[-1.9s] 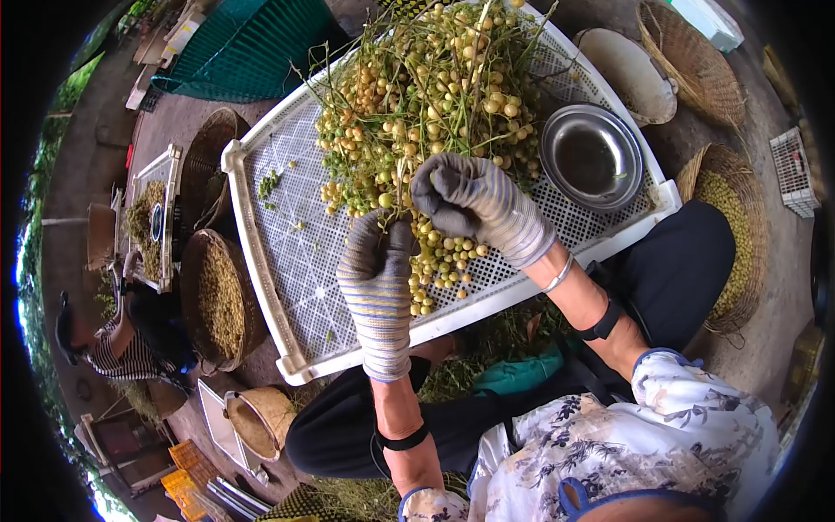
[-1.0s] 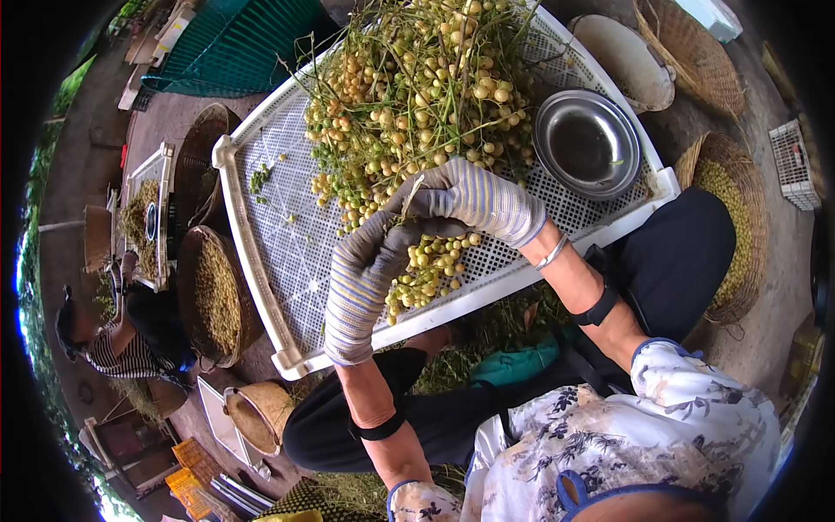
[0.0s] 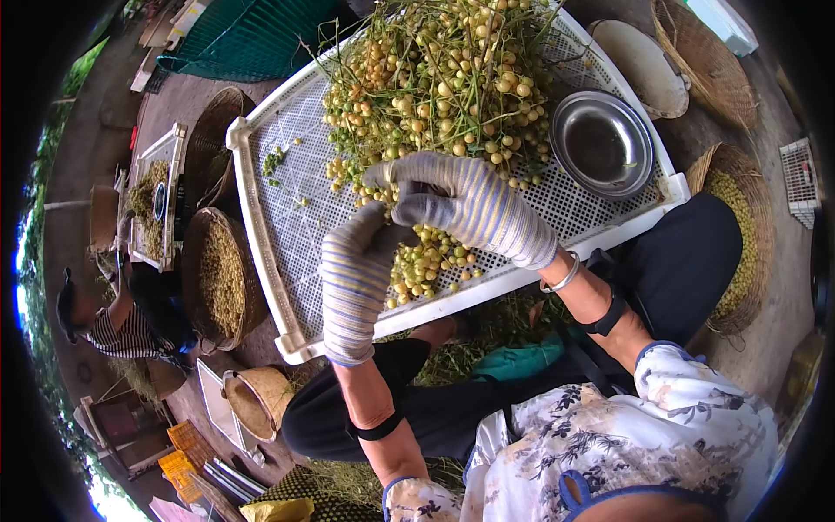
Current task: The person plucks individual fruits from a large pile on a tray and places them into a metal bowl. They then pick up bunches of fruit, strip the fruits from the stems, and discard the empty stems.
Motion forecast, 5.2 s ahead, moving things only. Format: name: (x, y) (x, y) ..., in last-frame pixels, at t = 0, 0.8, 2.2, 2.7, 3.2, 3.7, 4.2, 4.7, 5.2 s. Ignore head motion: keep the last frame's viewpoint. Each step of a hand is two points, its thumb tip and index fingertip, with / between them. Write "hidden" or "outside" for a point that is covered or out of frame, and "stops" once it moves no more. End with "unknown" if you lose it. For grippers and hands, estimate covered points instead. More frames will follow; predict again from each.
long-stemmed bunch of yellow fruit: (390, 214) (375, 250) (319, 237) (366, 237) (387, 240) (425, 235) (428, 230) (397, 229) (376, 227)
small green fruit: hidden hidden hidden hidden (493, 182) (535, 162) (572, 146) (602, 134) (602, 134)
left hand: (395, 225)/(395, 214) (358, 250)/(354, 238) (333, 245)/(327, 227) (380, 246)/(385, 247) (366, 263)/(389, 253) (415, 248)/(424, 250) (443, 240)/(437, 235) (396, 238)/(400, 230) (376, 234)/(380, 227)
right hand: (403, 213)/(397, 192) (377, 275)/(365, 227) (402, 298)/(375, 299) (395, 250)/(395, 224) (492, 193)/(471, 188) (524, 196)/(508, 197) (553, 153)/(552, 132) (476, 188)/(460, 195) (428, 253)/(409, 253)

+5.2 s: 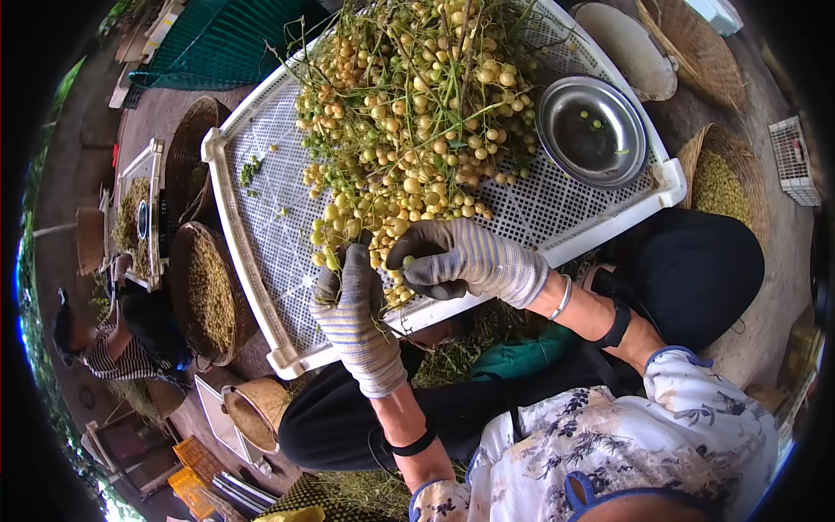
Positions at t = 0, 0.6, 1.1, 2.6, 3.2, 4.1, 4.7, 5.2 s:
long-stemmed bunch of yellow fruit: (355, 241) (319, 263) (390, 252) (413, 249) (397, 254) (391, 251) (382, 273) (376, 271)
left hand: (355, 249)/(360, 239) (311, 285)/(318, 284) (396, 274)/(393, 274) (424, 246)/(413, 235) (385, 261)/(381, 256) (380, 259)/(364, 253) (374, 271)/(373, 266) (323, 295)/(342, 288)
right hand: (413, 267)/(393, 265) (423, 233)/(409, 220) (430, 210)/(414, 207) (410, 192)/(406, 207) (391, 226)/(380, 221) (389, 215)/(380, 207) (393, 208)/(378, 199) (377, 202)/(359, 197)

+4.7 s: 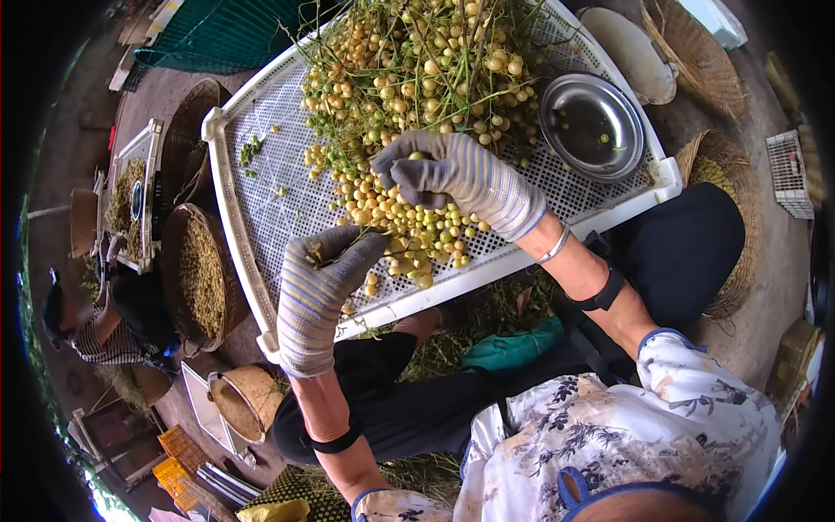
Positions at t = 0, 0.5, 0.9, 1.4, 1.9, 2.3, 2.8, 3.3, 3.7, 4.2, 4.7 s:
long-stemmed bunch of yellow fruit: (385, 245) (382, 239) (392, 242) (401, 232) (390, 259) (378, 242) (384, 241) (383, 241) (369, 283) (374, 257) (380, 261)
left hand: (378, 242)/(376, 239) (329, 256)/(347, 254) (385, 239)/(371, 226) (397, 229)/(386, 217) (382, 235)/(387, 238) (368, 210)/(375, 213) (370, 212)/(380, 214) (366, 211)/(376, 207) (336, 217)/(354, 218) (354, 213)/(371, 222) (351, 209)/(370, 216)
right hand: (402, 178)/(385, 171) (386, 171)/(367, 168) (393, 261)/(376, 216) (405, 230)/(390, 206) (410, 176)/(405, 169) (390, 207)/(391, 200) (411, 191)/(398, 189) (405, 200)/(391, 197) (433, 179)/(411, 183) (389, 219)/(376, 211) (390, 221)/(384, 210)

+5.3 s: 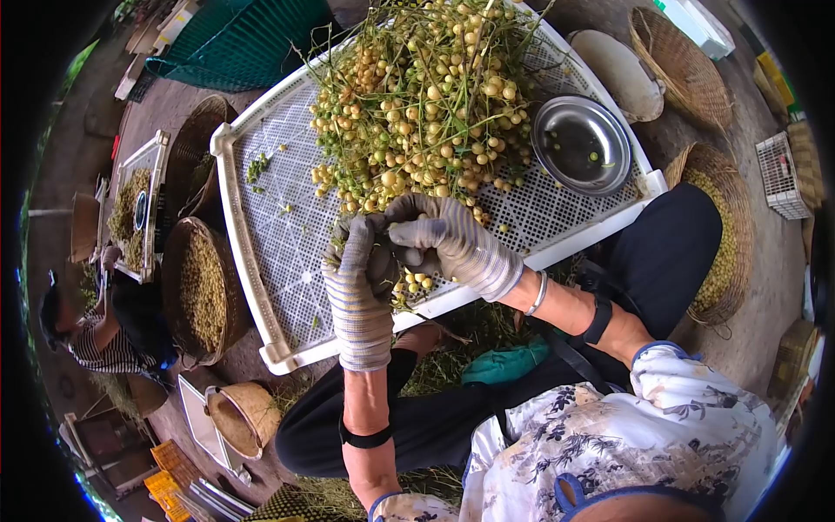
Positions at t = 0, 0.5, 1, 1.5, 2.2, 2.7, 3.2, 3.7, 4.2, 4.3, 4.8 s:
long-stemmed bunch of yellow fruit: (388, 268) (351, 302) (362, 323) (362, 331) (348, 298) (359, 288) (378, 287) (403, 302) (396, 329) (385, 349) hidden
left hand: (353, 222)/(372, 221) (333, 224)/(355, 233) (349, 241)/(373, 249) (347, 253)/(368, 265) (380, 280)/(380, 264) (372, 288)/(376, 268) (395, 296)/(399, 294) (405, 309)/(396, 290) (396, 339)/(386, 311) (374, 351)/(368, 324) (278, 452)/(284, 439)
right hand: (398, 228)/(391, 228) (398, 215)/(381, 182) (426, 176)/(411, 181) (430, 189)/(409, 195) (429, 183)/(405, 186) (401, 254)/(381, 235) (410, 286)/(384, 268) (410, 291)/(399, 273) (397, 293)/(383, 288) (399, 265)/(390, 261) (419, 264)/(428, 246)

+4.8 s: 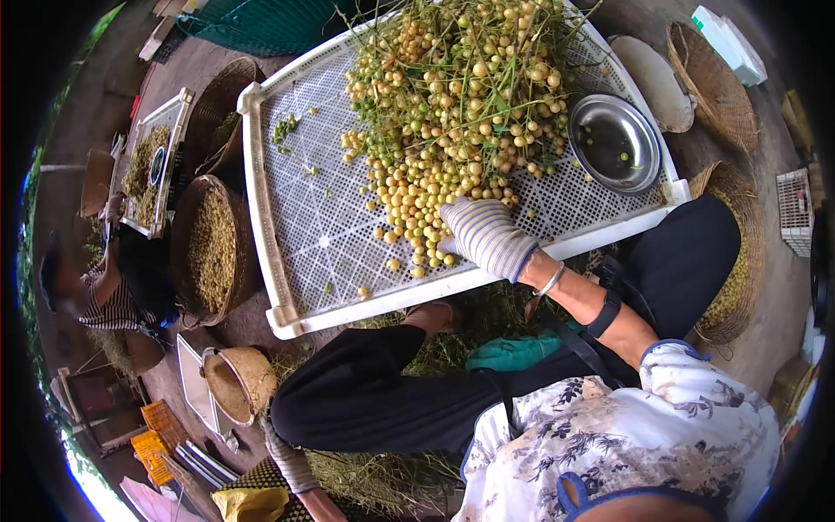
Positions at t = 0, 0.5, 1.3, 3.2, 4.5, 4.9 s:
left hand: (272, 419)/(280, 407) (361, 486)/(348, 489) outside (246, 464)/(238, 456) (331, 128)/(350, 117) (469, 177)/(473, 168)
right hand: (444, 239)/(455, 222) (444, 241)/(448, 233) (445, 219)/(443, 198) (512, 97)/(512, 82) (502, 157)/(505, 145) (488, 170)/(463, 150)

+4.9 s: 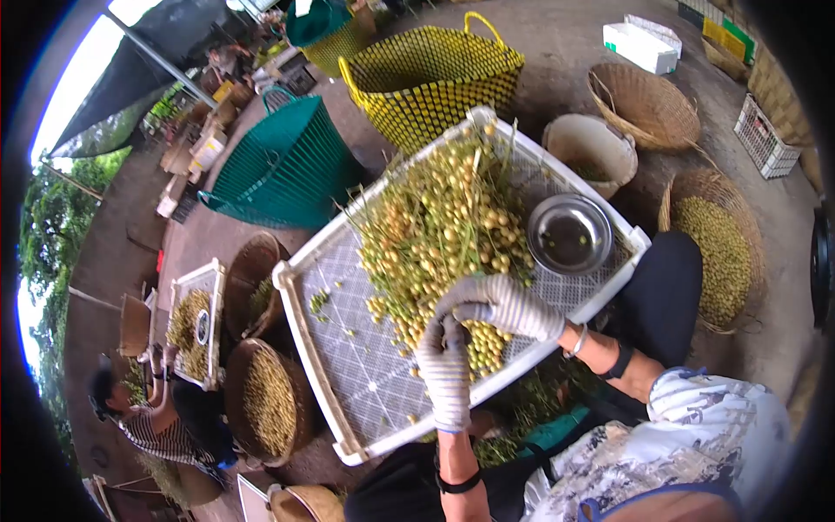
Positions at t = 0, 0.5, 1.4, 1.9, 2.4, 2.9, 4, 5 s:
small sprig of yellow fruit: hidden hidden (512, 306) (483, 323) (466, 329) (430, 329) (429, 334) (455, 345)
left hand: (454, 320)/(457, 313) (406, 355)/(419, 349) (508, 306)/(513, 311) (468, 328)/(472, 317) (465, 336)/(472, 338) (436, 333)/(442, 331) (436, 345)/(442, 342) (462, 346)/(462, 345)
right hand: (458, 316)/(442, 308) (471, 343)/(463, 328) (535, 273)/(538, 267) (502, 349)/(504, 341) (474, 326)/(467, 318) (482, 313)/(471, 308) (476, 278)/(462, 286) (454, 338)/(451, 335)

